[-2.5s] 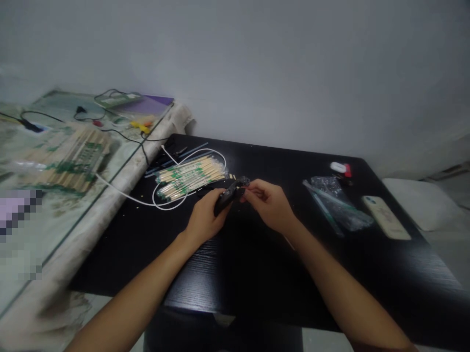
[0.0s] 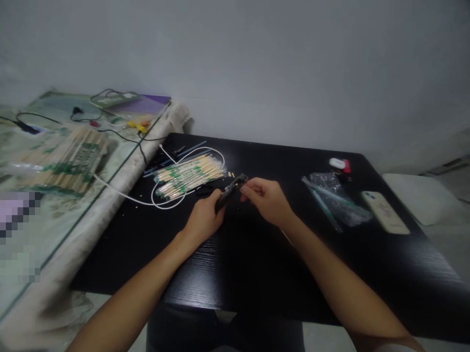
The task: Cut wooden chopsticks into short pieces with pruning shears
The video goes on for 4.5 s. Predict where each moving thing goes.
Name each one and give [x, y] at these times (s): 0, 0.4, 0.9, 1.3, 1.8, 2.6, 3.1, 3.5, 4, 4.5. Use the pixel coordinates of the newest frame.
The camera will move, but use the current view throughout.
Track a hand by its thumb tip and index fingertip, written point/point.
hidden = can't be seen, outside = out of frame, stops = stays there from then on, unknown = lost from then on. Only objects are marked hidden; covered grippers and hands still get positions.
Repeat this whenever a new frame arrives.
black pruning shears: [229, 193] [228, 193] [229, 194] [228, 193] [229, 193] [229, 194] [226, 191] [225, 189] [227, 196] [211, 180]
wooden chopstick: [267, 214] [267, 214] [266, 215] [266, 214] [266, 213] [267, 214] [268, 213] [268, 213] [267, 200] [262, 195]
left hand: [224, 204]/[223, 206] [224, 203]/[222, 205] [223, 204]/[226, 204] [223, 203]/[223, 206] [224, 203]/[226, 205] [225, 203]/[227, 205] [223, 200]/[222, 205] [217, 201]/[216, 201] [218, 206]/[216, 202] [215, 192]/[213, 196]
right hand: [239, 188]/[242, 194] [239, 191]/[241, 197] [239, 193]/[243, 203] [238, 189]/[240, 197] [237, 189]/[240, 197] [238, 189]/[241, 199] [239, 189]/[239, 196] [243, 187]/[241, 193] [239, 196]/[236, 194] [238, 177]/[239, 181]

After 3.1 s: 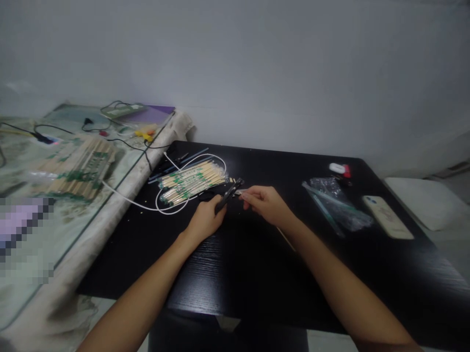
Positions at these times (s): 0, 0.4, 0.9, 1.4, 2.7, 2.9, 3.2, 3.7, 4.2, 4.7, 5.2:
black pruning shears: [228, 197] [226, 195] [229, 201] [213, 186] [228, 195] [228, 195] [229, 196] [219, 191] [219, 191] [221, 191] [214, 189]
wooden chopstick: [268, 218] [268, 218] [268, 205] [263, 200] [266, 211] [266, 212] [266, 212] [264, 213] [289, 219] [278, 221] [252, 204]
left hand: [225, 206]/[224, 210] [219, 206]/[218, 206] [220, 211]/[218, 208] [216, 197]/[215, 201] [221, 205]/[219, 201] [220, 207]/[217, 205] [223, 206]/[221, 205] [229, 200]/[224, 209] [230, 202]/[226, 207] [233, 204]/[226, 208] [231, 199]/[225, 206]
right hand: [240, 194]/[241, 202] [243, 192]/[242, 198] [240, 202]/[237, 199] [239, 182]/[240, 187] [241, 194]/[236, 205] [241, 194]/[237, 205] [242, 194]/[237, 206] [241, 190]/[236, 187] [266, 189]/[273, 183] [258, 190]/[266, 193] [275, 201]/[279, 205]

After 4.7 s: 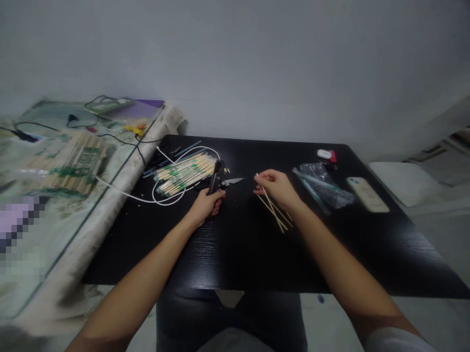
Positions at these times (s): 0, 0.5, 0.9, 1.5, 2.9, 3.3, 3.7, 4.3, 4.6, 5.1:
black pruning shears: [216, 180] [208, 178] [195, 168] [252, 149] [234, 161] [233, 183] [237, 185] [235, 184] [214, 174] [231, 202]
wooden chopstick: [270, 203] [245, 189] [237, 202] [249, 195] [248, 193] [246, 194] [245, 194] [246, 193] [238, 187] [259, 217]
wooden chopstick: [272, 212] [272, 212] [268, 207] [252, 193] [250, 195] [248, 200] [247, 200] [248, 199] [263, 200] [265, 207]
left hand: [228, 191]/[222, 196] [225, 186]/[220, 194] [218, 178]/[213, 183] [256, 171]/[246, 172] [238, 177]/[230, 173] [221, 194]/[220, 179] [222, 195]/[224, 182] [210, 191]/[221, 183] [207, 185]/[206, 180] [238, 203]/[227, 212]
right hand: [251, 176]/[258, 179] [267, 185]/[270, 189] [267, 207]/[261, 202] [253, 193]/[247, 192] [246, 198]/[241, 200] [244, 199]/[240, 202] [243, 199]/[240, 202] [243, 199]/[238, 200] [256, 202]/[254, 202] [247, 197]/[244, 204]

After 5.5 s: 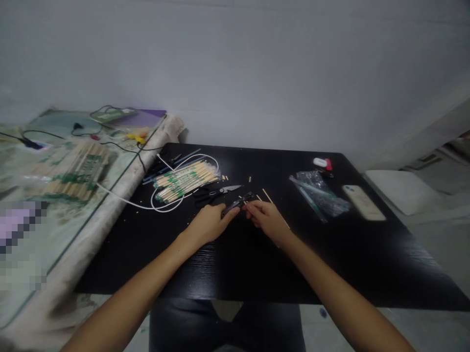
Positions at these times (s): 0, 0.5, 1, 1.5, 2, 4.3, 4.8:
black pruning shears: [233, 206] [224, 191] [234, 205] [235, 205] [219, 188] [212, 196] [212, 195]
wooden chopstick: [261, 224] [260, 211] [263, 215] [265, 216] [260, 210] [270, 211] [270, 211]
left hand: [238, 209]/[228, 220] [229, 194]/[224, 211] [235, 212]/[224, 209] [236, 212]/[225, 211] [219, 190]/[219, 208] [211, 186]/[220, 204] [211, 186]/[219, 203]
right hand: [245, 204]/[242, 210] [249, 204]/[244, 209] [248, 202]/[248, 215] [248, 202]/[248, 216] [252, 201]/[252, 204] [347, 196]/[366, 199] unknown

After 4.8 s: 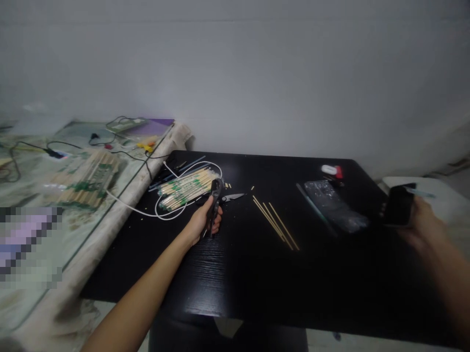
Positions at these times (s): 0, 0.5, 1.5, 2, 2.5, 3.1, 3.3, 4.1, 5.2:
smartphone in a cream case: [380, 207] [386, 202] [386, 200] [389, 202] [386, 200] [388, 200] [388, 200] [389, 200] hidden

